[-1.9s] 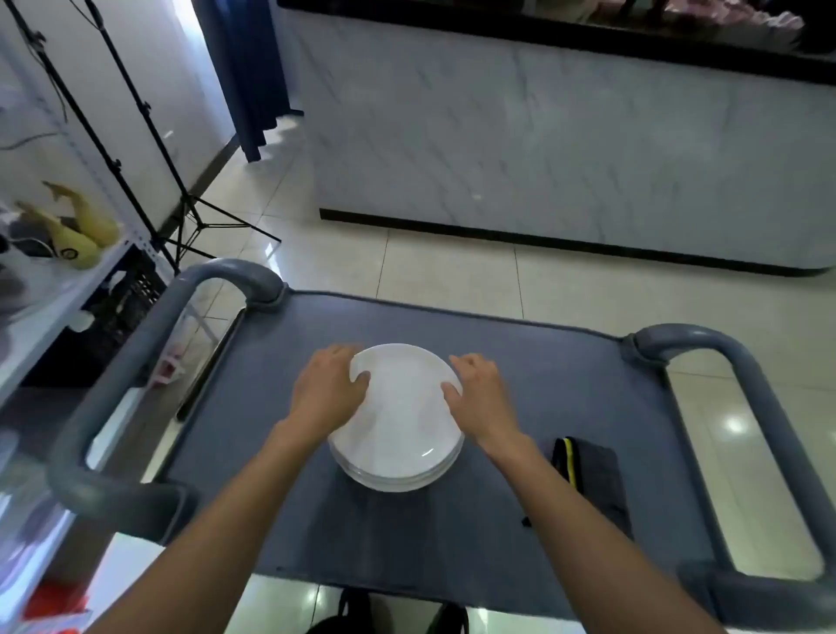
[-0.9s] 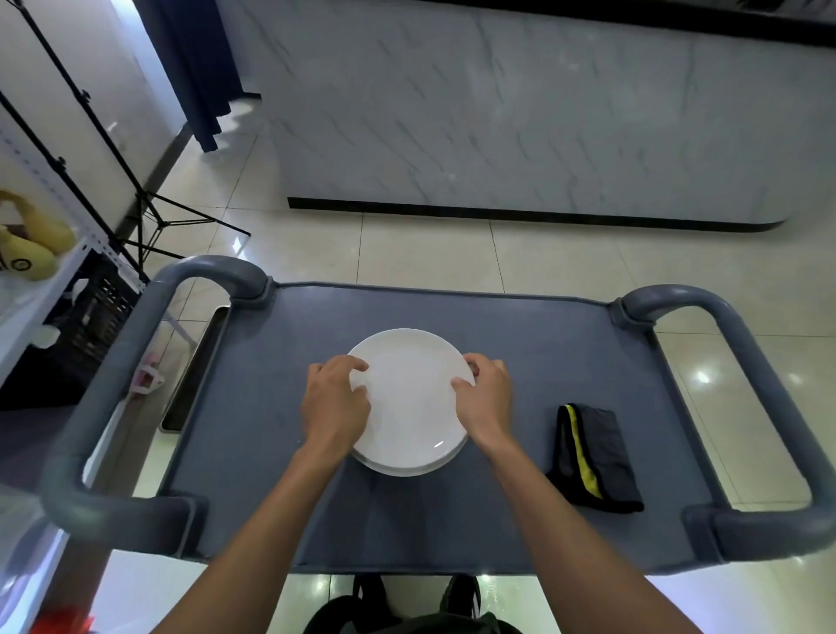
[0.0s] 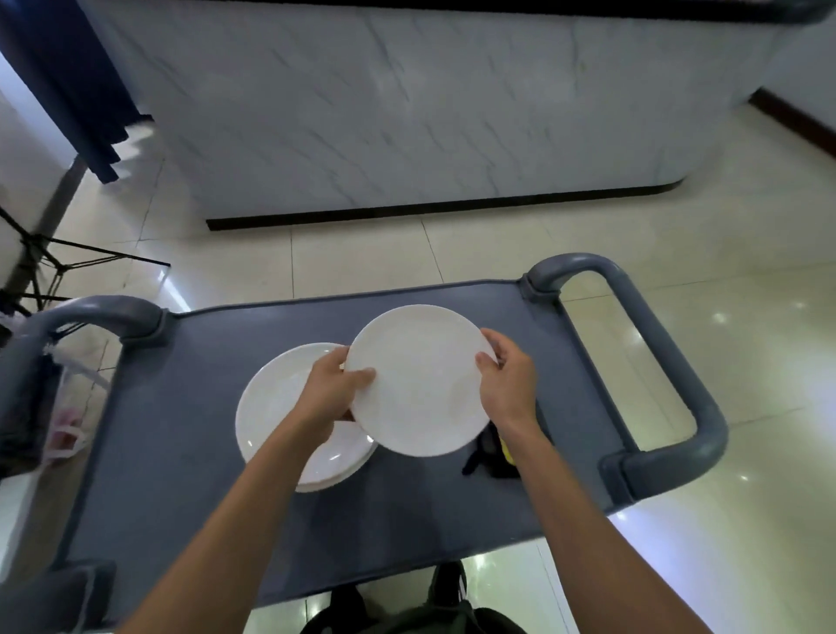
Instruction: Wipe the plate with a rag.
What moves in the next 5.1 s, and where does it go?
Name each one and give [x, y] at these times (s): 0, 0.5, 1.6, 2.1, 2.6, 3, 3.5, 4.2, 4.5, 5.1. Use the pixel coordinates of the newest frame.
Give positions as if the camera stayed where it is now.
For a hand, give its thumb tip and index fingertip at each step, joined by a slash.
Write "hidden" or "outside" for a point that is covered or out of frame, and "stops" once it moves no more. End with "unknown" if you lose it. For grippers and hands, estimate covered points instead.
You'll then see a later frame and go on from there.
small white plate: [421, 380] [453, 356] [461, 349] [502, 358] [484, 357] [483, 341] [481, 341] [502, 353] [508, 366] [477, 336]
dark gray and yellow rag: [500, 451] [516, 433] [570, 380] [502, 342] [538, 318] [532, 365] [557, 351] [509, 347] [511, 336] [564, 330]
left hand: [370, 368]/[372, 353] [403, 362]/[402, 347] [419, 369]/[419, 349] [460, 372]/[456, 343] [443, 379]/[434, 347] [448, 371]/[441, 342] [444, 368]/[433, 336] [459, 381]/[462, 344] [461, 387]/[462, 349] [442, 371]/[432, 336]
right hand: [483, 356]/[473, 333] [515, 404]/[519, 379] [559, 379]/[567, 348] [477, 356]/[459, 321] [515, 333]/[495, 295] [510, 385]/[492, 345] [531, 368]/[516, 328] [488, 373]/[457, 335] [487, 358]/[460, 317] [533, 345]/[521, 305]

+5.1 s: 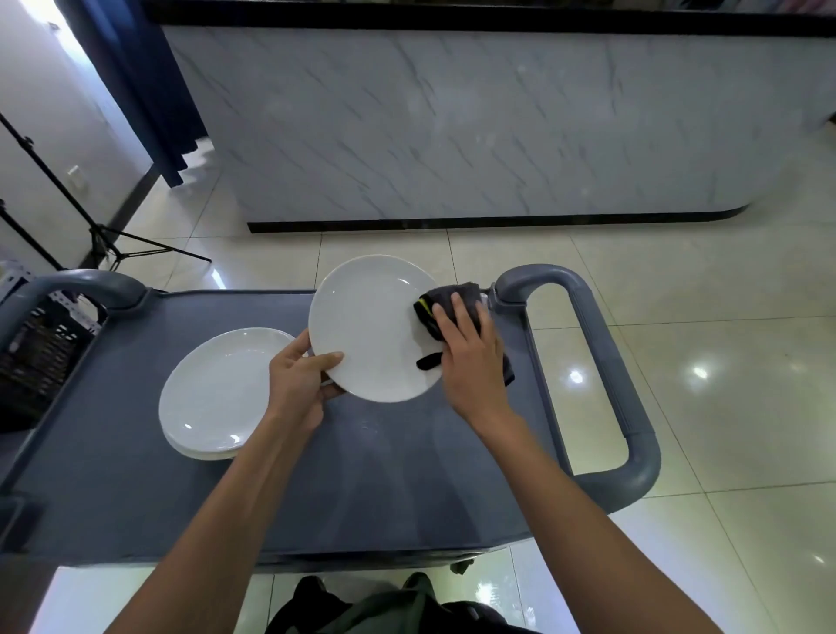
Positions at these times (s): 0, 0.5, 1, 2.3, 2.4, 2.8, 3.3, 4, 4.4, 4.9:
small white plate: [380, 328] [372, 316] [379, 337] [382, 359] [381, 358] [383, 357] [401, 340] [385, 350] [372, 326] [387, 328]
dark gray and yellow rag: [458, 328] [389, 376] [443, 320] [423, 320] [424, 321] [431, 335] [450, 335] [424, 383] [419, 379] [408, 369]
left hand: [342, 359]/[337, 324] [330, 348]/[323, 318] [336, 359]/[332, 330] [333, 366]/[335, 334] [332, 365]/[336, 332] [333, 355]/[341, 329] [316, 336]/[339, 371] [345, 357]/[354, 353] [332, 341]/[338, 325] [349, 345]/[353, 325]
right hand: [452, 347]/[442, 305] [386, 410]/[366, 363] [439, 340]/[424, 296] [414, 318]/[427, 259] [414, 318]/[428, 259] [426, 327]/[435, 285] [464, 325]/[465, 295] [440, 368]/[425, 347] [432, 368]/[423, 333] [419, 349]/[412, 322]

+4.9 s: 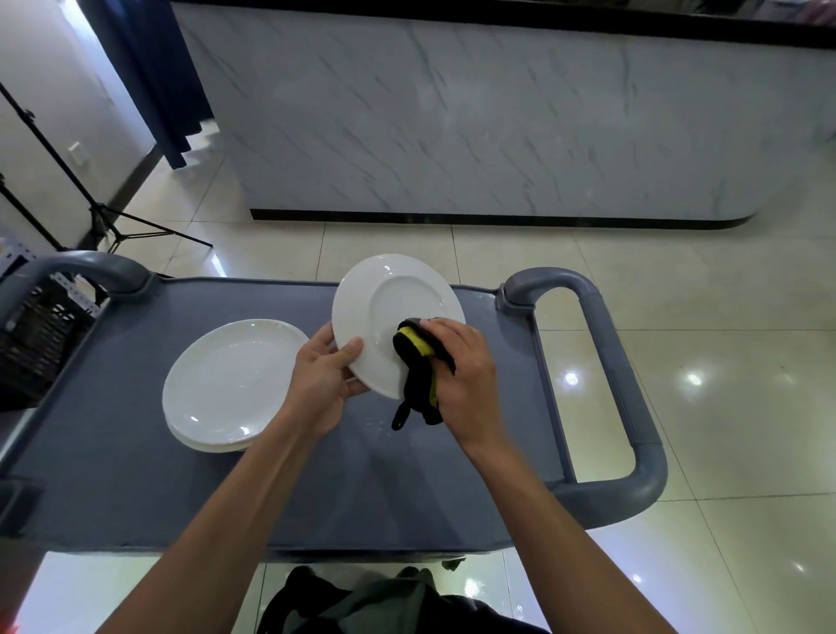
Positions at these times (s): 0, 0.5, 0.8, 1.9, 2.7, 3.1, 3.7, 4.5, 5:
small white plate: [398, 327] [396, 337] [403, 337] [390, 342] [377, 321] [380, 318] [406, 345] [398, 354] [408, 345]
dark gray and yellow rag: [419, 370] [403, 374] [405, 367] [443, 325] [385, 367] [440, 351] [417, 304] [409, 358] [468, 379]
left hand: [360, 343]/[364, 322] [354, 344]/[360, 332] [364, 342]/[371, 323] [338, 350]/[347, 333] [335, 335]/[337, 318] [332, 332]/[338, 312] [357, 346]/[365, 322] [351, 351]/[360, 335] [379, 339]/[387, 327]
right hand: [431, 349]/[425, 322] [402, 388]/[404, 339] [413, 370]/[406, 327] [446, 309]/[444, 271] [389, 376]/[386, 333] [446, 341]/[458, 304] [421, 292]/[413, 252] [421, 365]/[401, 325] [481, 383]/[470, 341]

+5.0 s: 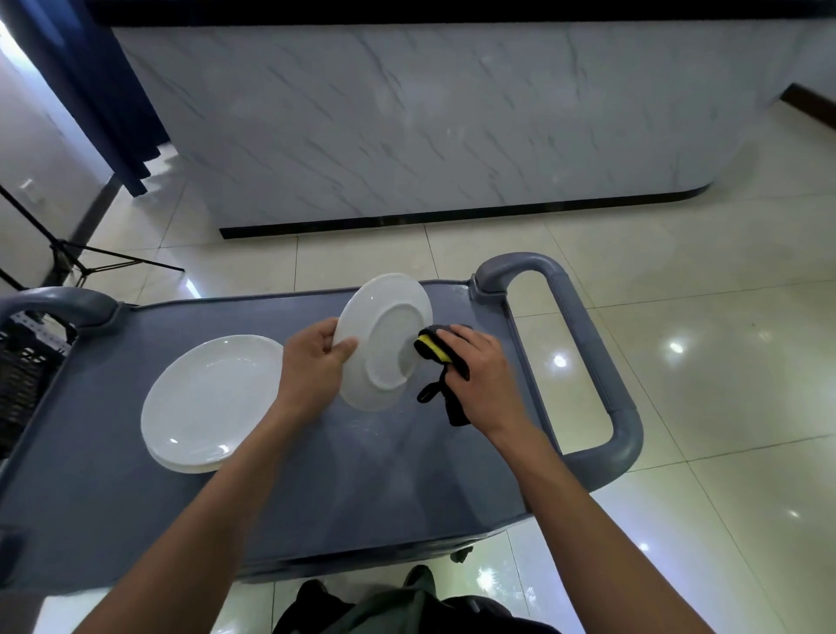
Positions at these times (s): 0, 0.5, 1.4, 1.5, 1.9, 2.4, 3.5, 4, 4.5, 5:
small white plate: [383, 342] [420, 327] [408, 358] [410, 360] [407, 366] stops
dark gray and yellow rag: [444, 369] [484, 363] [470, 377] [469, 380] [469, 388] [429, 375] [179, 379] [153, 374] [188, 387] [180, 401]
left hand: [352, 340]/[359, 327] [395, 350]/[404, 336] [384, 419]/[412, 399] [386, 420]/[413, 401] [388, 421]/[412, 405] [373, 403]/[382, 386] [164, 408]/[152, 401] [157, 407]/[153, 400] [149, 394]/[142, 389] [142, 401]/[151, 380]
right hand: [457, 370]/[442, 331] [494, 367]/[490, 332] [483, 383]/[475, 349] [481, 387]/[473, 352] [481, 395]/[472, 360] [443, 381]/[431, 344] [191, 377]/[168, 345] [158, 367]/[143, 331] [197, 397]/[184, 361] [195, 422]/[179, 379]

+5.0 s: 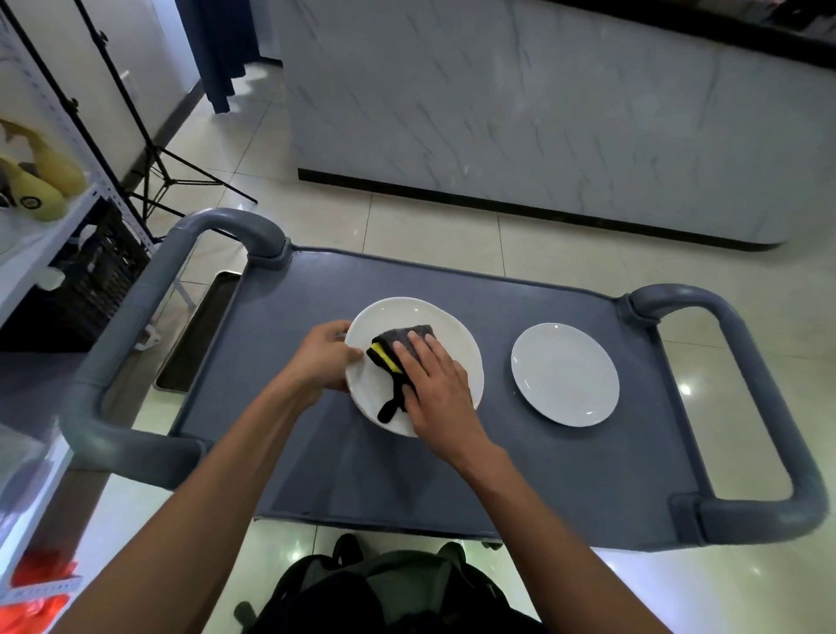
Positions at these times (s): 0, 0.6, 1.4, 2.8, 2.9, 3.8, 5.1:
white plate: [414, 367] [460, 340] [570, 307] [622, 324] [620, 320] [611, 303] [613, 320]
dark gray and yellow rag: [398, 363] [440, 309] [574, 325] [606, 287] [602, 295] [611, 330] [673, 302]
left hand: [357, 354]/[368, 335] [404, 342]/[420, 309] [521, 318]/[534, 283] [574, 329]/[581, 297] [571, 329]/[579, 297] [563, 314]/[561, 281] [558, 332]/[556, 293]
right hand: [410, 387]/[400, 342] [447, 331]/[427, 285] [572, 341]/[574, 302] [609, 307]/[593, 266] [607, 315]/[585, 279] [613, 354]/[599, 312] [668, 297]/[693, 251]

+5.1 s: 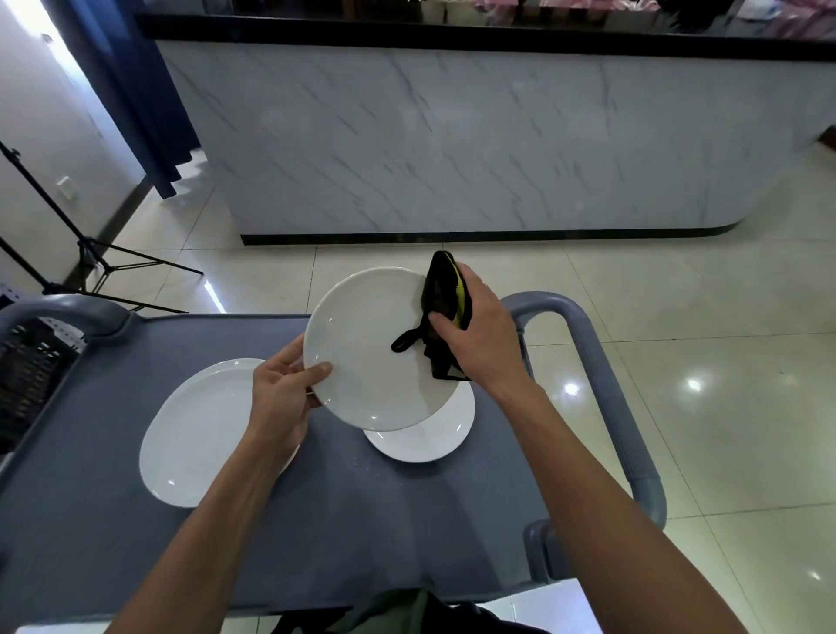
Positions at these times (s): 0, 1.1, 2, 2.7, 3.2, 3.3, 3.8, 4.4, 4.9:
white plate: [384, 348] [400, 337] [397, 349] [389, 344] [395, 340] [393, 340] [403, 327] [409, 339] [409, 354]
dark gray and yellow rag: [444, 318] [451, 326] [433, 384] [428, 373] [386, 363] [388, 367] [404, 359] [401, 323] [402, 312]
left hand: [331, 369]/[325, 329] [315, 348]/[336, 359] [354, 359]/[366, 347] [353, 354]/[355, 333] [359, 350]/[365, 332] [355, 349]/[361, 332] [364, 339]/[371, 320] [374, 344]/[378, 321] [371, 353]/[377, 328]
right hand: [435, 314]/[453, 263] [451, 326]/[458, 287] [449, 385]/[432, 359] [430, 374]/[432, 321] [386, 381]/[390, 329] [391, 390]/[388, 339] [415, 371]/[403, 332] [409, 338]/[398, 297] [415, 323]/[389, 280]

